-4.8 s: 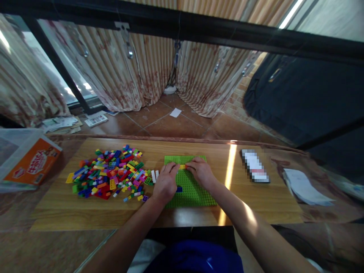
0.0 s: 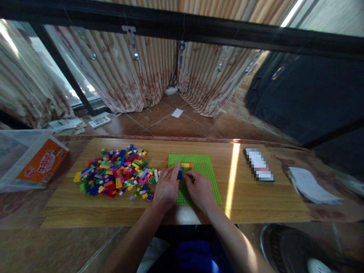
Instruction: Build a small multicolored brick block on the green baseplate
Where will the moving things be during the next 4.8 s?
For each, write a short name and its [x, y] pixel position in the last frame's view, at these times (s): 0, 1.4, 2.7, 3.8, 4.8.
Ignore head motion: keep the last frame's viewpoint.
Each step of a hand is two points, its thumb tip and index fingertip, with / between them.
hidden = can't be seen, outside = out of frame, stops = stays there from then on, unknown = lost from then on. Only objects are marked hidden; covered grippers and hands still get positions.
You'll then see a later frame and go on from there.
left hand: [177, 180]/[180, 164] [180, 179]/[183, 176] [177, 182]/[181, 175] [177, 182]/[182, 176] [180, 186]/[184, 177]
right hand: [186, 176]/[183, 177] [183, 169]/[181, 174] [181, 168]/[182, 172] [181, 168]/[181, 172] [186, 175]/[181, 175]

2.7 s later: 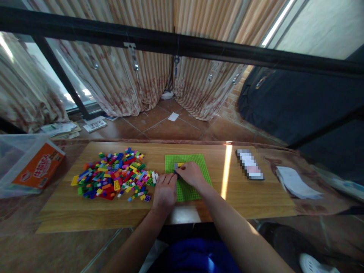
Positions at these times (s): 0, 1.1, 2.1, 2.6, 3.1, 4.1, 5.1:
left hand: [174, 183]/[178, 176] [174, 183]/[178, 177] [177, 187]/[181, 178] [180, 190]/[183, 180] [179, 188]/[184, 179] [176, 186]/[177, 181] [143, 174]/[144, 172]
right hand: [177, 169]/[178, 173] [177, 170]/[178, 173] [183, 176]/[178, 176] [175, 175]/[170, 174] [145, 169]/[142, 168] [184, 186]/[178, 186] [196, 167]/[193, 166]

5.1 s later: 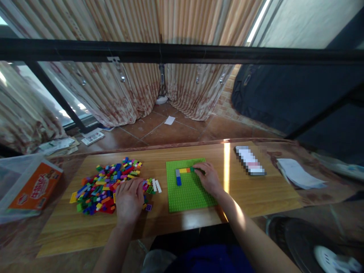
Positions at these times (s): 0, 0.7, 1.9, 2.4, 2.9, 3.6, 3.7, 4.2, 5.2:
left hand: [142, 183]/[143, 181] [167, 180]/[169, 174] [184, 184]/[176, 168] [183, 184]/[177, 168] [184, 184]/[178, 169] [183, 184]/[178, 169] [183, 184]/[178, 169] [181, 185]/[177, 168] [180, 185]/[177, 171]

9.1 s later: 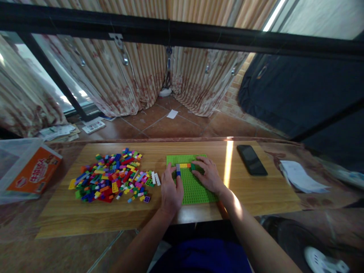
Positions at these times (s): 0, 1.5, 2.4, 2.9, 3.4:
right hand: [194, 171]/[191, 164] [193, 171]/[191, 163] [195, 169]/[194, 159] [187, 167]/[184, 162] [184, 167]/[182, 165]

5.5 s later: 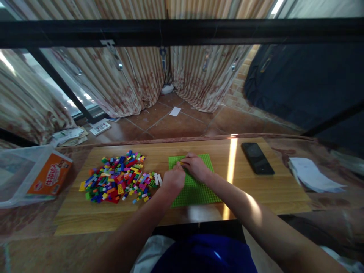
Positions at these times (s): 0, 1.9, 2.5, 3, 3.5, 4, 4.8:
orange brick: hidden [193, 163] [199, 166] [191, 160] [186, 164] stops
left hand: [177, 174]/[180, 164] [182, 165]/[181, 166] [177, 165]/[180, 161] [178, 174]/[178, 163] [181, 175]/[180, 163] stops
right hand: [182, 164]/[181, 167] [194, 164]/[191, 163] [201, 168]/[197, 165] [191, 162]/[186, 161] [188, 164]/[182, 162] [187, 163]/[181, 165] [191, 165]/[184, 163]

